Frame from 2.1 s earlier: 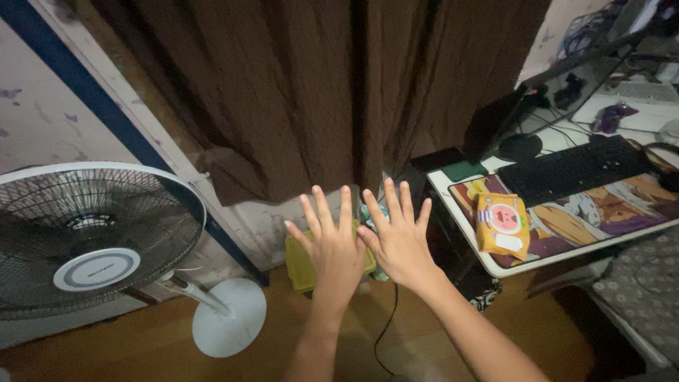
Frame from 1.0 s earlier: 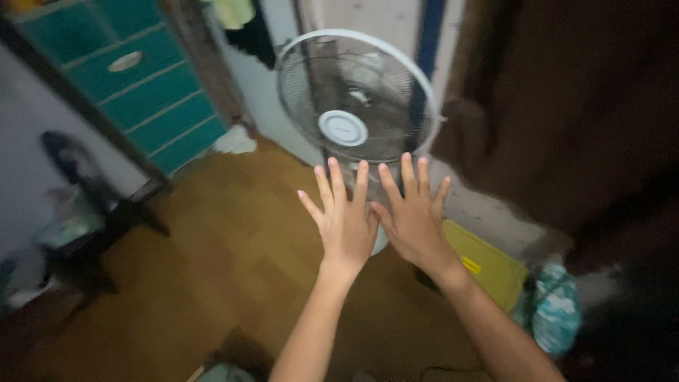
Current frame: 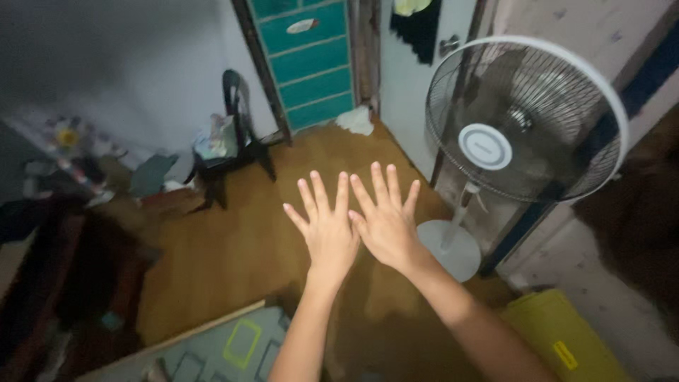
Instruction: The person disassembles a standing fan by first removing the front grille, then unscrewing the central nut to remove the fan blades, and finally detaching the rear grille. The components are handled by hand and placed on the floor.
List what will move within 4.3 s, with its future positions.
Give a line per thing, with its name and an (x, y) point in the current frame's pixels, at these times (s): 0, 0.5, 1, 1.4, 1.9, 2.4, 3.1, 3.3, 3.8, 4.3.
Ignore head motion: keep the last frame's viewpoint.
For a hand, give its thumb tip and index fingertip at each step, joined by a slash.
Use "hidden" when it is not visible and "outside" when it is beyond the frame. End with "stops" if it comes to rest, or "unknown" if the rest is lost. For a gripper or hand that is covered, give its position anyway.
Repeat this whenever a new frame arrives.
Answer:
white standing fan: (504, 140) (504, 140) (504, 140) (504, 140) (505, 144) (508, 148) (516, 150) (515, 146) (543, 174) (558, 202)
left hand: (352, 212)/(342, 175) (394, 161)/(394, 119) (471, 82)/(477, 42) (494, 44)/(499, 12) (498, 36)/(507, 31) (503, 53)/(510, 45) (478, 55)/(488, 51) (460, 43)/(482, 57) (441, 116)/(451, 118) (457, 159)/(463, 164)
right hand: (351, 214)/(355, 175) (397, 150)/(413, 115) (512, 107)/(556, 75) (552, 90)/(597, 66) (563, 77)/(593, 59) (553, 71)/(571, 63) (590, 84)/(610, 83) (576, 67)/(595, 64) (497, 88)/(525, 61) (451, 138)/(469, 118)

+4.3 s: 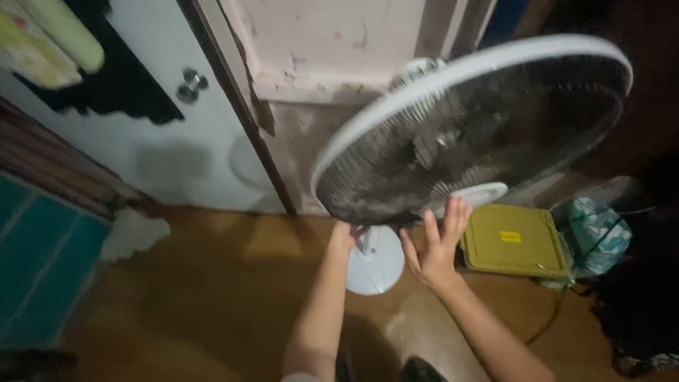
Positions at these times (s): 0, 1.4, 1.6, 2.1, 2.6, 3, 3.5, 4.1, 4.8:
white standing fan: (435, 154) (449, 154) (444, 147) (437, 153) (429, 164) (427, 162) (428, 163) (441, 152) (438, 155)
left hand: (356, 202)/(362, 201) (391, 186)/(389, 193) (390, 184)/(393, 185) (390, 184)/(393, 177) (386, 192)/(388, 174) (389, 189)/(388, 176) (387, 214)/(389, 205) (397, 227)/(393, 220) (395, 222)/(389, 217)
right hand: (403, 233)/(429, 211) (390, 204)/(408, 193) (387, 197)/(404, 191) (385, 201)/(410, 196) (385, 203)/(409, 199) (384, 196)/(407, 190) (384, 192)/(415, 186) (390, 187)/(417, 183) (388, 186)/(419, 183)

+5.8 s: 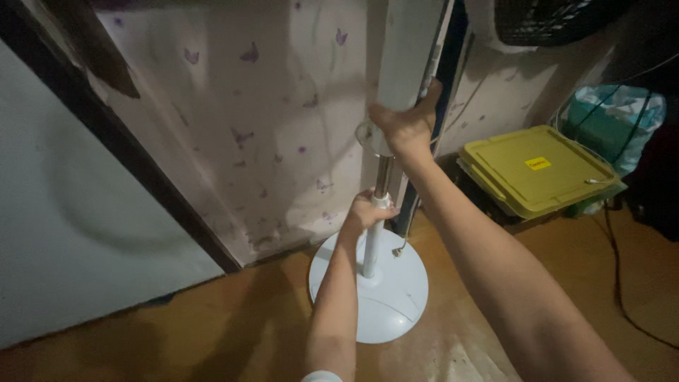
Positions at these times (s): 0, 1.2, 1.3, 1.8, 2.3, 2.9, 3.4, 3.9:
white standing fan: (407, 74) (422, 107) (419, 107) (417, 107) (417, 104) (416, 106) (430, 101) (422, 111)
left hand: (396, 211)/(388, 199) (405, 197)/(389, 179) (404, 196)/(389, 179) (395, 186)/(382, 177) (397, 191)/(383, 183) (400, 188)/(385, 180) (391, 213)/(382, 193) (394, 190)/(382, 181)
right hand: (375, 108)/(433, 79) (373, 158)/(423, 133) (373, 157)/(416, 131) (370, 158)/(405, 133) (370, 159)/(413, 137) (370, 159)/(406, 135) (370, 159)/(407, 136) (369, 162)/(410, 139)

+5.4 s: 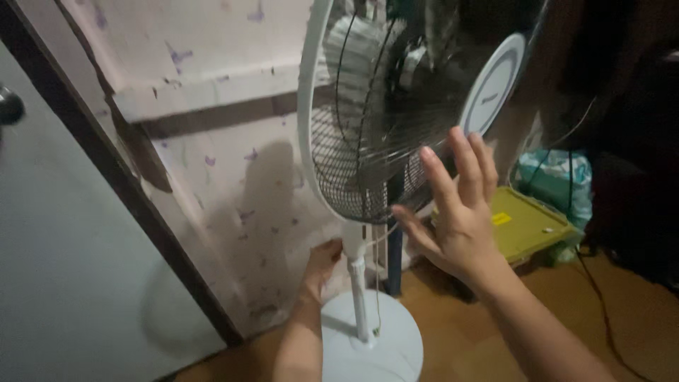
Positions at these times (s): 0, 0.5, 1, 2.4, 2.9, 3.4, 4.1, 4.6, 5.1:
white standing fan: (398, 138) (389, 127) (383, 101) (426, 125) (379, 142) (386, 145) (389, 143) (377, 147) (382, 149)
left hand: (338, 243)/(343, 246) (337, 242)/(341, 239) (335, 233)/(340, 239) (388, 153)/(335, 80) (300, 215)/(292, 190) (411, 237)/(405, 228) (404, 227)/(399, 217) (393, 219)/(380, 206) (393, 214)/(383, 206)
right hand: (397, 207)/(425, 153) (388, 199)/(421, 137) (391, 200)/(424, 136) (443, 168)/(482, 111) (435, 210)/(427, 200) (416, 213)/(408, 201) (425, 208)/(416, 197) (424, 204)/(416, 192) (414, 199)/(407, 180)

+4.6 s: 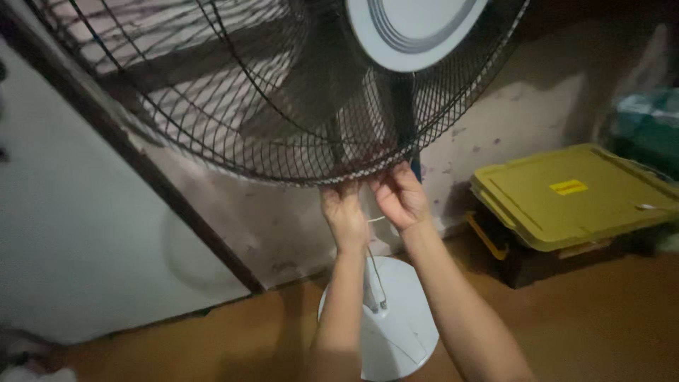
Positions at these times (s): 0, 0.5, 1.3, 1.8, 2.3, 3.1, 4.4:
white standing fan: (339, 95) (341, 98) (331, 95) (334, 92) (332, 91) (329, 87) (338, 82)
left hand: (354, 183)/(341, 167) (352, 177)/(341, 167) (351, 178)/(343, 168) (355, 171)/(351, 167) (353, 169)/(347, 166) (350, 168)/(347, 164) (346, 172)/(353, 162)
right hand: (396, 168)/(391, 153) (383, 162)/(379, 139) (380, 159)/(379, 136) (379, 157)/(381, 140) (377, 163)/(382, 145) stops

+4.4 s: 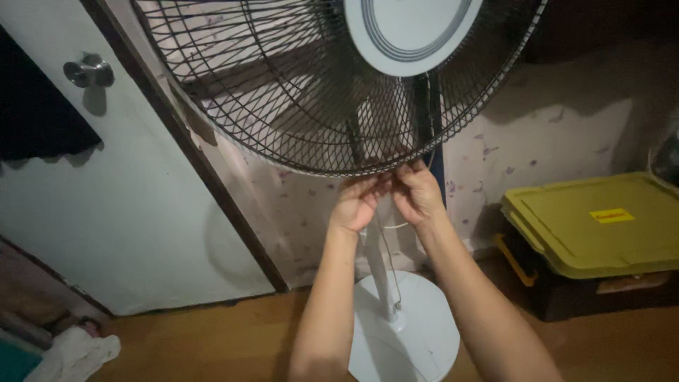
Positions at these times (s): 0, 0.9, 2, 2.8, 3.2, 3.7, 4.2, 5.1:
left hand: (367, 177)/(375, 168) (363, 172)/(368, 160) (382, 165)/(383, 162) (384, 170)/(383, 172) (393, 176)/(392, 167) (386, 172)/(377, 164) (380, 173)/(371, 160) (383, 174)/(380, 160)
right hand: (400, 168)/(400, 154) (397, 171)/(399, 154) (409, 156)/(407, 149) (406, 163)/(405, 160) (399, 167)/(404, 158) (395, 171)/(398, 158) (398, 176)/(400, 163) (417, 170)/(419, 163)

